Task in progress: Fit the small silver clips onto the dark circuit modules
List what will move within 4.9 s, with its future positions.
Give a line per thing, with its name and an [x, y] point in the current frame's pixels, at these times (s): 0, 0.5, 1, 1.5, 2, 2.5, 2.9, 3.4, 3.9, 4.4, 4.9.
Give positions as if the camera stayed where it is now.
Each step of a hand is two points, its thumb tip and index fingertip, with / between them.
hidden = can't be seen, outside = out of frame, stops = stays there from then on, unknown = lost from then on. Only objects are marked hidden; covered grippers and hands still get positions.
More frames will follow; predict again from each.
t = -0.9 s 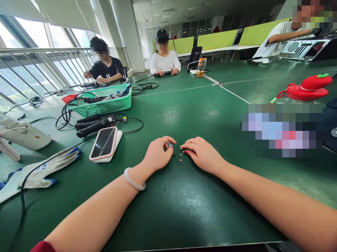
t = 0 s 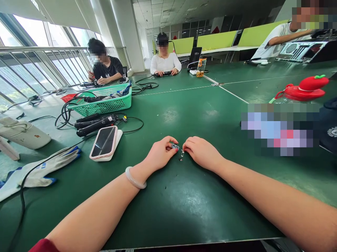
dark circuit module: [175, 146] [175, 148] [177, 149] [179, 151] [178, 151] [175, 147] [176, 147] [175, 147] [176, 148] [178, 151] [179, 152]
left hand: [178, 149]/[178, 145] [178, 151]/[177, 146] [179, 152]/[179, 147] [183, 156]/[179, 150] [184, 158]/[180, 150] [177, 151]/[175, 146] [178, 152]/[176, 146] [179, 153]/[175, 147] [177, 153]/[176, 147] [183, 158]/[180, 151] [184, 159]/[181, 152]
right hand: [186, 148]/[185, 152] [184, 149]/[184, 152] [186, 146]/[186, 150] [184, 147]/[183, 150] [183, 149]/[183, 153] [182, 158]/[180, 158] [181, 158]/[181, 161] [189, 156]/[188, 161] [182, 157]/[183, 161] [185, 150]/[183, 154] [184, 150]/[183, 153]

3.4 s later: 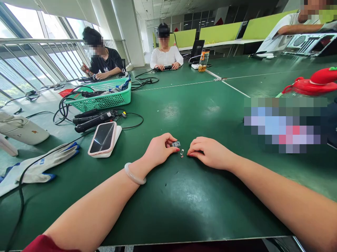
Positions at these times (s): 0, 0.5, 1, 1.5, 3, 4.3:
left hand: [179, 150]/[176, 144] [178, 150]/[176, 144] [184, 155]/[181, 148] [184, 156]/[181, 149] [182, 149]/[177, 143] [182, 150]/[178, 144]
right hand: [190, 153]/[188, 158] [183, 154]/[183, 158] [186, 147]/[184, 151] [185, 147]/[184, 150] [188, 147]/[188, 151] [191, 146]/[186, 150]

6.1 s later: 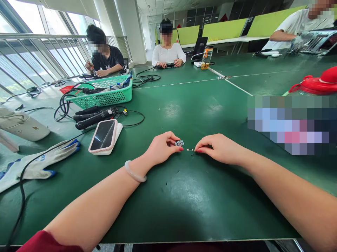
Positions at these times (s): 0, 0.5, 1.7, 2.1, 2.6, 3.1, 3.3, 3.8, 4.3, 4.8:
left hand: [183, 150]/[179, 143] [184, 151]/[179, 144] [185, 143]/[181, 140] [186, 148]/[181, 142] [186, 153]/[183, 146] [186, 152]/[182, 144] [186, 154]/[182, 145] [186, 154]/[183, 146] [185, 147]/[189, 143] [141, 131]/[146, 128]
right hand: [198, 150]/[196, 153] [191, 150]/[190, 153] [192, 144]/[187, 142] [192, 148]/[191, 152] [195, 147]/[194, 151] [196, 140]/[194, 145] [193, 142]/[191, 147] [190, 144]/[187, 146] [181, 150]/[187, 150] [189, 141]/[191, 146]

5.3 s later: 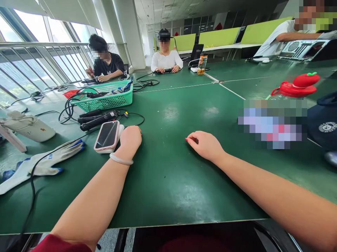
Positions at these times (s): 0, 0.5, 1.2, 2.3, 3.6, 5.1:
left hand: [139, 135]/[141, 134] [151, 129]/[154, 128] [174, 138]/[179, 138] [180, 143]/[183, 136] [177, 141]/[179, 136] [180, 145]/[179, 138]
right hand: [188, 138]/[189, 143] [185, 142]/[184, 146] [180, 149]/[178, 150] [184, 143]/[180, 145] [186, 146]/[186, 150] [182, 144]/[179, 142]

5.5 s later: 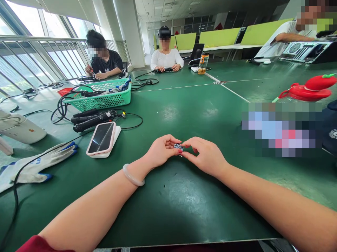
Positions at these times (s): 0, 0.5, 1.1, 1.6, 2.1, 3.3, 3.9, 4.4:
left hand: [182, 152]/[180, 144] [184, 153]/[180, 145] [182, 148]/[177, 142] [178, 147]/[174, 142] [180, 152]/[177, 145] [184, 159]/[181, 152] [184, 159]/[180, 152] [178, 149]/[174, 143]
right hand: [183, 152]/[182, 148] [185, 149]/[182, 148] [187, 146]/[182, 144] [181, 154]/[181, 156] [187, 148]/[187, 153] [185, 150]/[183, 153] [184, 151]/[183, 154] [183, 156]/[181, 155]

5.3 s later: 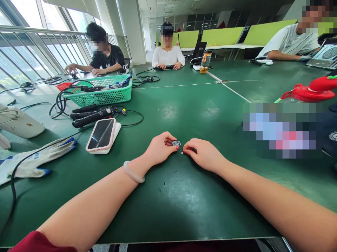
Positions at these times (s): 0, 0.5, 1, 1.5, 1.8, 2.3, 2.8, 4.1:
dark circuit module: [176, 143] [177, 145] [177, 144] [180, 148] [180, 150] [180, 146] hidden hidden
left hand: [178, 148]/[176, 142] [179, 149]/[176, 143] [180, 150]/[176, 144] [184, 155]/[177, 148] [185, 157]/[178, 149] [183, 150]/[184, 143] [160, 137]/[166, 133] [173, 140]/[177, 138]
right hand: [185, 150]/[185, 154] [184, 149]/[183, 154] [189, 150]/[189, 153] [189, 144]/[188, 149] [186, 146]/[184, 150] [183, 150]/[184, 149] [183, 145]/[188, 150] [182, 151]/[181, 145]

